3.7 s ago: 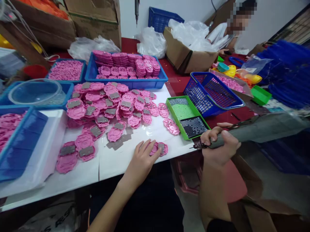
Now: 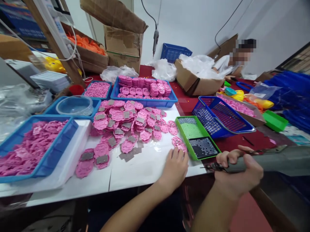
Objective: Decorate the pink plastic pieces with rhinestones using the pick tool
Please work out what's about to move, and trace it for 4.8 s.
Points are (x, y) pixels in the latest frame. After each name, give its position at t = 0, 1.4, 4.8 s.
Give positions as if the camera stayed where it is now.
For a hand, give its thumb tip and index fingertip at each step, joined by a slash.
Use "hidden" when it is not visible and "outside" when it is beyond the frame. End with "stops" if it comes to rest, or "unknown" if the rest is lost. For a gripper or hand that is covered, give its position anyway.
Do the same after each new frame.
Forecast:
gray electric screwdriver: (264, 162) (258, 174) (250, 173)
pink plastic toy shell: (179, 146) (160, 167) (160, 167)
small gray cover plate: hidden (137, 151) (138, 164)
left hand: (187, 165)/(186, 152) (135, 151)/(137, 149) (112, 194)/(112, 197)
right hand: (241, 157)/(240, 149) (249, 172)/(241, 158) (240, 166)/(236, 157)

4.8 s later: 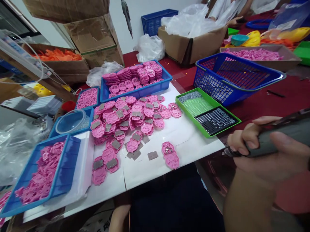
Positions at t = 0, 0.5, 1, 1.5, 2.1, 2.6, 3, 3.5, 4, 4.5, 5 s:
gray electric screwdriver: (286, 139) (266, 136) (259, 134) (257, 135) (263, 133) (278, 119) (280, 84) (277, 92) (285, 120) outside (296, 139)
small gray cover plate: (153, 155) (153, 154) (156, 156) (157, 158) (159, 162) (161, 169) (160, 171) (168, 148) stops
left hand: (136, 188)/(138, 190) (155, 159)/(156, 150) (156, 158)/(157, 152) (160, 162)/(159, 155) (162, 170)/(153, 153) (159, 175)/(165, 168) (156, 180)/(164, 172) (169, 152)/(172, 148) (188, 155)/(191, 147) (209, 163)/(213, 161) (172, 153)/(175, 147)
right hand: (267, 134)/(259, 123) (246, 136)/(241, 124) (246, 131)/(240, 119) (249, 128)/(244, 119) (256, 129)/(248, 116) (278, 109)/(265, 102) (242, 94)/(240, 94) (237, 101)/(235, 99) (276, 118)/(259, 112) outside/(283, 135) (276, 145)/(258, 131)

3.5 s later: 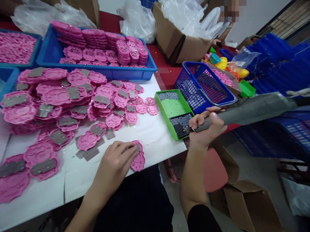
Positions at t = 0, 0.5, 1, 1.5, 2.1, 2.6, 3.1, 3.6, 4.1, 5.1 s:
gray electric screwdriver: (241, 114) (254, 145) (281, 178) (257, 165) (225, 151) (217, 139) (216, 138) (210, 137) (207, 137) (206, 136)
pink plastic toy shell: (138, 157) (135, 151) (136, 156) (138, 156) (147, 159) (158, 156) stops
small gray cover plate: (136, 148) (135, 149) (135, 150) (136, 150) (146, 152) (154, 149) stops
left hand: (136, 152)/(140, 148) (155, 158)/(160, 150) (173, 168)/(178, 167) (139, 154)/(144, 147) (145, 155)/(150, 150) (155, 155)/(160, 148) (153, 156)/(160, 150) stops
right hand: (211, 113)/(209, 110) (246, 141)/(234, 132) (274, 183)/(256, 163) (238, 165)/(230, 150) (215, 151)/(208, 141) (200, 142)/(195, 135) (195, 138)/(191, 136) (190, 137)/(186, 134) stops

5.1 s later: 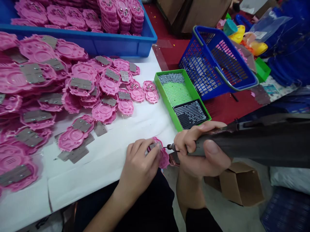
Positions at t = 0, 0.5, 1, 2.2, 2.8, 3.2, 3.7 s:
gray electric screwdriver: (242, 142) (241, 138) (240, 134) outside outside outside (275, 94)
pink plastic toy shell: (161, 153) (161, 153) (161, 155) (169, 164) (169, 164) (166, 159) (163, 154)
left hand: (157, 151)/(161, 147) (156, 151)/(160, 147) (156, 150)/(160, 147) (187, 125)/(180, 110) (188, 130)/(183, 114) (182, 142)/(183, 125) (152, 153)/(156, 143)

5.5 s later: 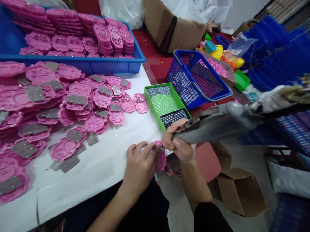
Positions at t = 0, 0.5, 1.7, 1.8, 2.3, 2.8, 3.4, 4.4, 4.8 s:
gray electric screwdriver: (211, 126) (253, 115) (217, 136) (212, 133) (205, 128) (204, 124) (248, 117) (241, 115) (268, 157)
left hand: (156, 153)/(160, 148) (154, 154)/(162, 147) (156, 152)/(157, 138) (155, 152)/(157, 137) (155, 152)/(157, 137) (156, 152)/(157, 138) (156, 153)/(159, 148) (156, 154)/(159, 147) (156, 153)/(157, 140)
right hand: (179, 139)/(176, 131) (218, 113)/(216, 109) (175, 137)/(175, 131) (173, 134)/(174, 128) (170, 131)/(172, 125) (174, 137)/(173, 128) (218, 113)/(217, 111) (208, 111)/(213, 113) (215, 144)/(214, 136)

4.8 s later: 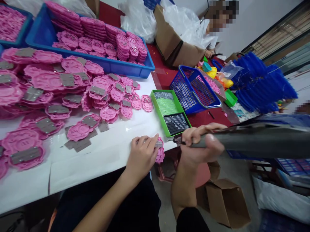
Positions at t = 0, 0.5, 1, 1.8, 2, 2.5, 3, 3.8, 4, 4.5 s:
gray electric screwdriver: (240, 138) (203, 130) (190, 124) (185, 123) (184, 120) (178, 124) (237, 130) (236, 139) (213, 130) (231, 141)
small gray cover plate: (158, 144) (157, 145) hidden hidden hidden hidden (156, 142) (157, 148) (155, 149) (152, 150)
left hand: (157, 146)/(159, 135) (154, 146)/(158, 134) (153, 147)/(158, 137) (153, 146)/(155, 140) (154, 145)/(156, 140) (155, 143)/(154, 130) (156, 152)/(156, 147) (152, 152)/(155, 151) (152, 152)/(155, 151) (147, 153)/(152, 150)
right hand: (208, 132)/(207, 127) (174, 131)/(176, 127) (158, 131)/(161, 127) (159, 129)/(162, 125) (157, 129)/(160, 123) (155, 131)/(158, 126) (205, 126)/(204, 123) (202, 138)/(196, 134) (183, 135)/(180, 130) (201, 136)/(201, 131)

